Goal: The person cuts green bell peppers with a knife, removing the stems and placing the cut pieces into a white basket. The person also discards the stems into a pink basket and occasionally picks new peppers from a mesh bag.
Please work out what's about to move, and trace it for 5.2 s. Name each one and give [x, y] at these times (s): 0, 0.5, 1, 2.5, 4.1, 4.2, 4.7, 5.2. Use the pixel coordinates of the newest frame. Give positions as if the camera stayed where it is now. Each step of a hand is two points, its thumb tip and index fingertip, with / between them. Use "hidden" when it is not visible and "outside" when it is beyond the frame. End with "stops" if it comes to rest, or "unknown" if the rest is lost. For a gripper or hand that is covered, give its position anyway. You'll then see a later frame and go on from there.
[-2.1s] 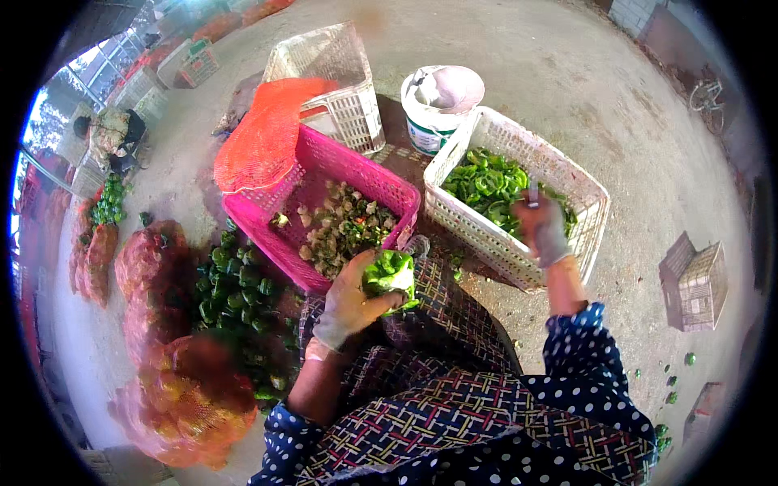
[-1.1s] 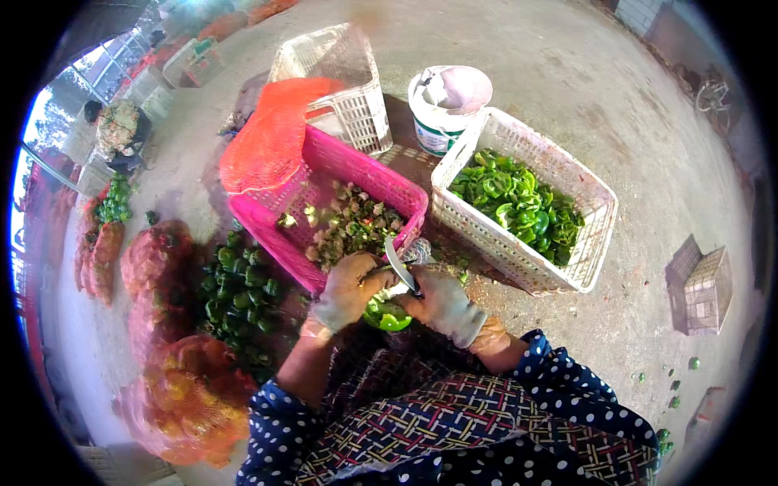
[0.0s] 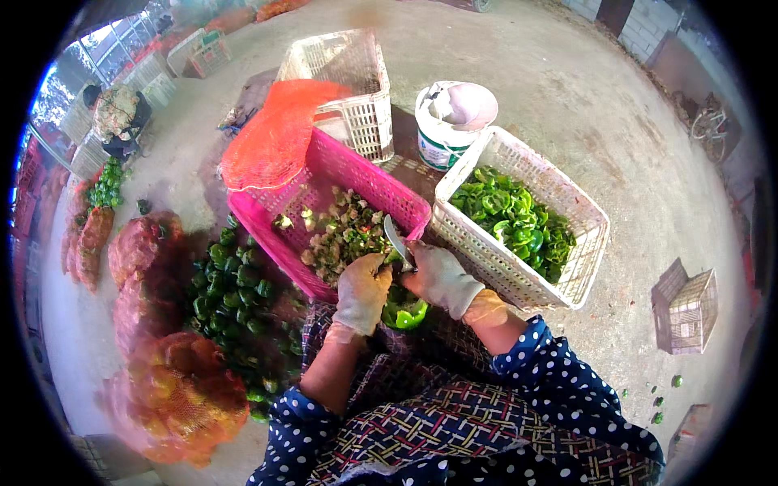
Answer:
curved knife with wooden handle: [400, 245] [385, 231] [417, 235] [552, 198] [357, 215] [354, 210] [356, 221] [285, 272]
green bell pepper: [404, 309] [400, 311] [388, 312] [505, 211] hidden hidden hidden hidden
left hand: [388, 267]/[384, 261] [377, 261]/[370, 261] [364, 267]/[369, 255] [457, 206]/[450, 189] [259, 275]/[247, 274] [270, 280]/[261, 270] [261, 264]/[248, 264] [265, 274]/[245, 256]
right hand: [404, 277]/[410, 251] [395, 260]/[405, 242] [409, 275]/[399, 255] [526, 209]/[538, 208] [353, 224]/[361, 225] [348, 228]/[358, 224] [355, 237]/[362, 234] [298, 293]/[291, 276]

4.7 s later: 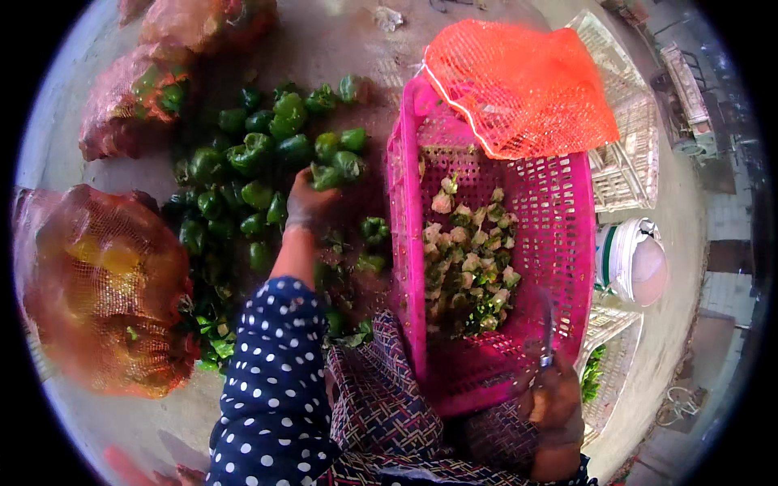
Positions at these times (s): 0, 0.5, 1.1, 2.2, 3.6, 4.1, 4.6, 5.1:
curved knife with wooden handle: [547, 343] [464, 400] [522, 473] [517, 470] [532, 441] [556, 435] [519, 479] [566, 449]
green bell pepper: [325, 177] [455, 424] outside outside [528, 485] outside outside outside
left hand: [340, 187]/[320, 166] [452, 414]/[428, 326] [510, 485]/[535, 470] [520, 459]/[519, 444] [518, 429]/[513, 420] [534, 443]/[532, 422] [530, 458]/[530, 434] [536, 431]/[539, 419]
right hand: [537, 369]/[533, 353] [460, 444]/[464, 407] outside/[511, 478] outside/[514, 475] [517, 456]/[532, 447] [533, 456]/[539, 445] [510, 483]/[522, 482] [545, 463]/[547, 442]

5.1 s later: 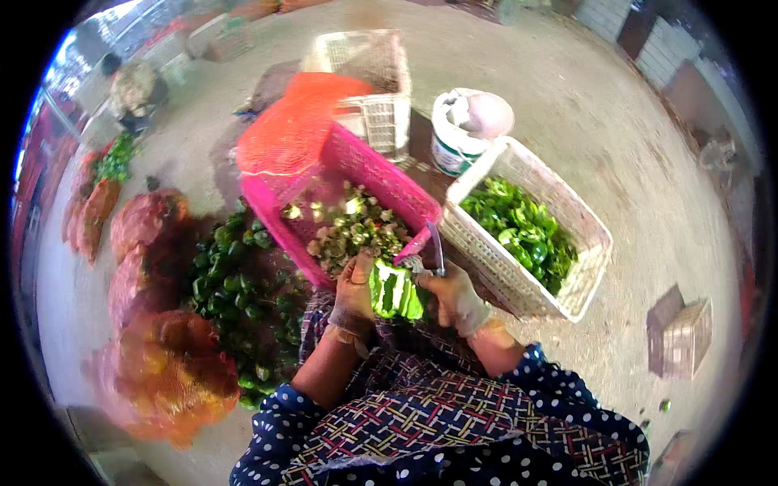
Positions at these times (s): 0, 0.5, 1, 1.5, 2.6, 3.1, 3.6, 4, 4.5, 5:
curved knife with wooden handle: [439, 255] [420, 231] [400, 207] [364, 231] [318, 288] [378, 231] [435, 250] [509, 257] [429, 257] [430, 255]
green bell pepper: [395, 292] [522, 221] hidden hidden hidden hidden hidden hidden hidden hidden
green bell pepper: hidden hidden hidden hidden [276, 280] [360, 285] [385, 250] [413, 224] [414, 277] [403, 296]
left hand: [364, 256]/[376, 253] [456, 203]/[449, 187] [332, 416]/[329, 412] [297, 315]/[291, 319] [286, 297]/[257, 268] [342, 284]/[348, 252] [385, 248]/[384, 232] [395, 203]/[418, 206] [420, 279]/[412, 258] [395, 287]/[391, 273]
right hand: [417, 274]/[416, 263] [556, 263]/[555, 269] [413, 222]/[401, 228] [369, 242]/[364, 247] [323, 320]/[320, 306] [368, 277]/[363, 240] [404, 278]/[410, 248] [477, 277]/[489, 264] [422, 289]/[425, 265] [419, 295]/[414, 280]

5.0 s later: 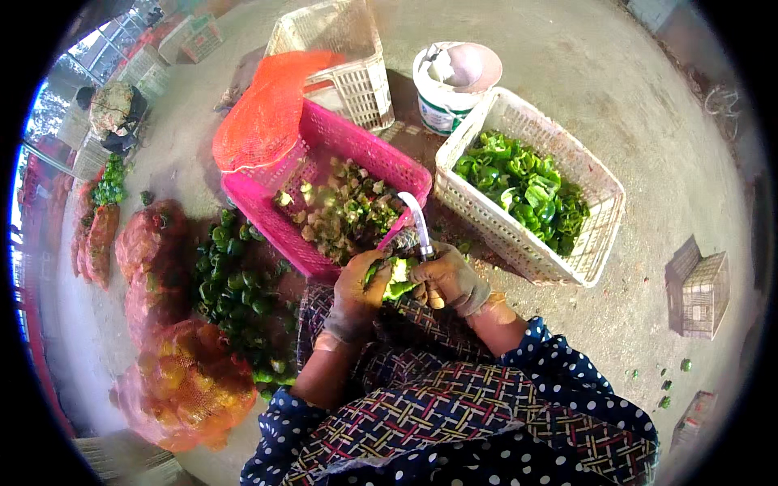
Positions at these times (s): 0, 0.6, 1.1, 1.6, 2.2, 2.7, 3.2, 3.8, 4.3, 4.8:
curved knife with wooden handle: [422, 231] [413, 237] [470, 226] [550, 184] [367, 211] [324, 242] [329, 207] [350, 302] [333, 271] [284, 213]
green bell pepper: [395, 279] [392, 265] [424, 257] hidden hidden hidden hidden hidden hidden hidden
yellowish-green bell pepper: [303, 260] [303, 260] [303, 260] [303, 260] [289, 266] [274, 272] [290, 268] [296, 286] [299, 282] [260, 261]
left hand: [385, 270]/[380, 255] [387, 279]/[382, 251] [334, 235]/[349, 220] [266, 308]/[266, 306] [319, 264]/[310, 252] [289, 280]/[278, 267] [291, 285]/[291, 233] [315, 305]/[288, 247] [322, 307]/[287, 254] [262, 281]/[264, 235]
right hand: [413, 276]/[407, 259] [396, 273]/[398, 254] [440, 262]/[445, 241] [545, 196]/[541, 188] [368, 225]/[374, 227] [332, 273]/[323, 253] [334, 249]/[328, 230] [369, 337]/[362, 309] [349, 295]/[350, 277] [290, 245]/[295, 240]

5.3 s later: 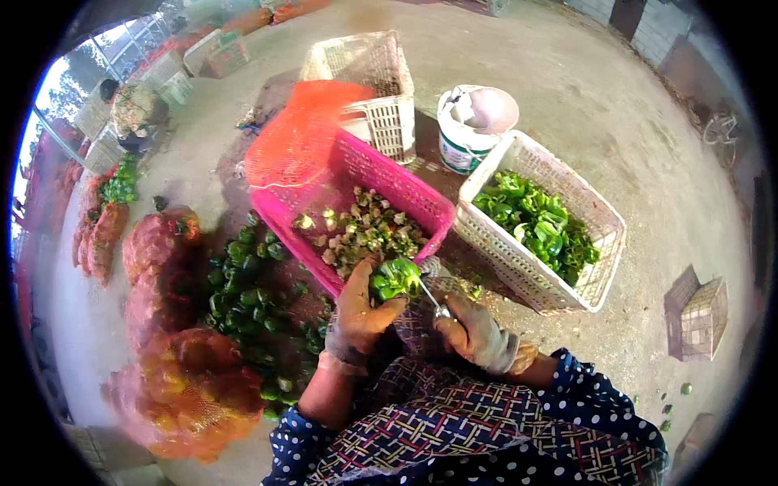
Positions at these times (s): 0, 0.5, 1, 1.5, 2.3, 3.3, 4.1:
curved knife with wooden handle: [432, 298] [444, 302] [467, 253] [419, 259] [451, 289] [440, 247] [429, 261]
yellowish-green bell pepper: [395, 279] [429, 295] [441, 293] [419, 301] [420, 300] [423, 290] [428, 287]
left hand: [403, 298]/[387, 258] [427, 310]/[411, 274] [414, 299]/[415, 278] [409, 280]/[406, 267] [405, 287]/[398, 268] [423, 300]/[415, 273] [423, 308]/[420, 273]
right hand: [440, 320]/[438, 304] [443, 313]/[440, 315] [457, 287]/[456, 273] [420, 292]/[426, 276] [441, 322]/[445, 298] [436, 282]/[429, 267] [432, 295]/[438, 268]

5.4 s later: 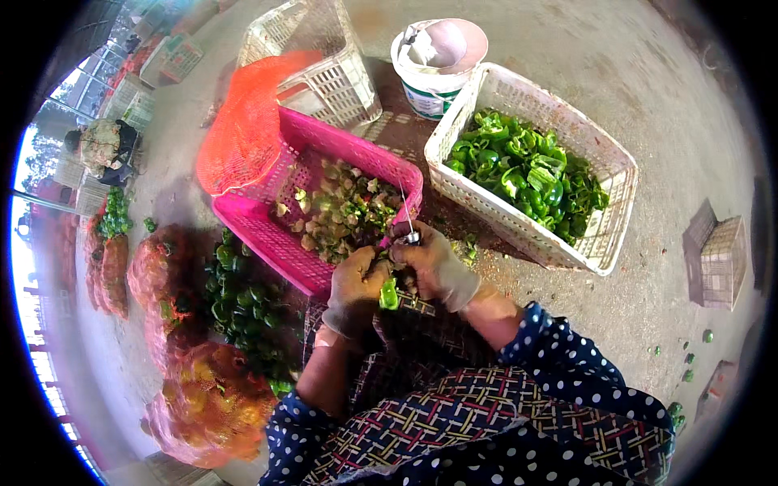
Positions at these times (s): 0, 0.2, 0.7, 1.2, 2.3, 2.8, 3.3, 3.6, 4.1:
curved knife with wooden handle: [408, 219] [397, 218] [403, 216] [364, 166] hidden hidden [387, 173] [309, 298] [325, 261]
yellowish-green bell pepper: [389, 290] [381, 290] [378, 288] [354, 259] hidden hidden hidden hidden hidden
green bell pepper: hidden hidden hidden hidden hidden [328, 314] [328, 310] [273, 313] [293, 309]
left hand: [385, 264]/[382, 258] [379, 267]/[385, 256] [378, 258]/[378, 245] [347, 225]/[354, 214] [341, 424]/[336, 423] [345, 346]/[340, 338] [336, 307]/[328, 301] [285, 324]/[269, 304] [318, 334]/[284, 277]
right hand: [392, 252]/[390, 244] [387, 256]/[386, 248] [387, 248]/[382, 240] [378, 197]/[386, 191] [517, 302]/[519, 284] [571, 165]/[570, 151] [396, 215]/[407, 193] [328, 324]/[312, 305] [321, 321]/[318, 281]

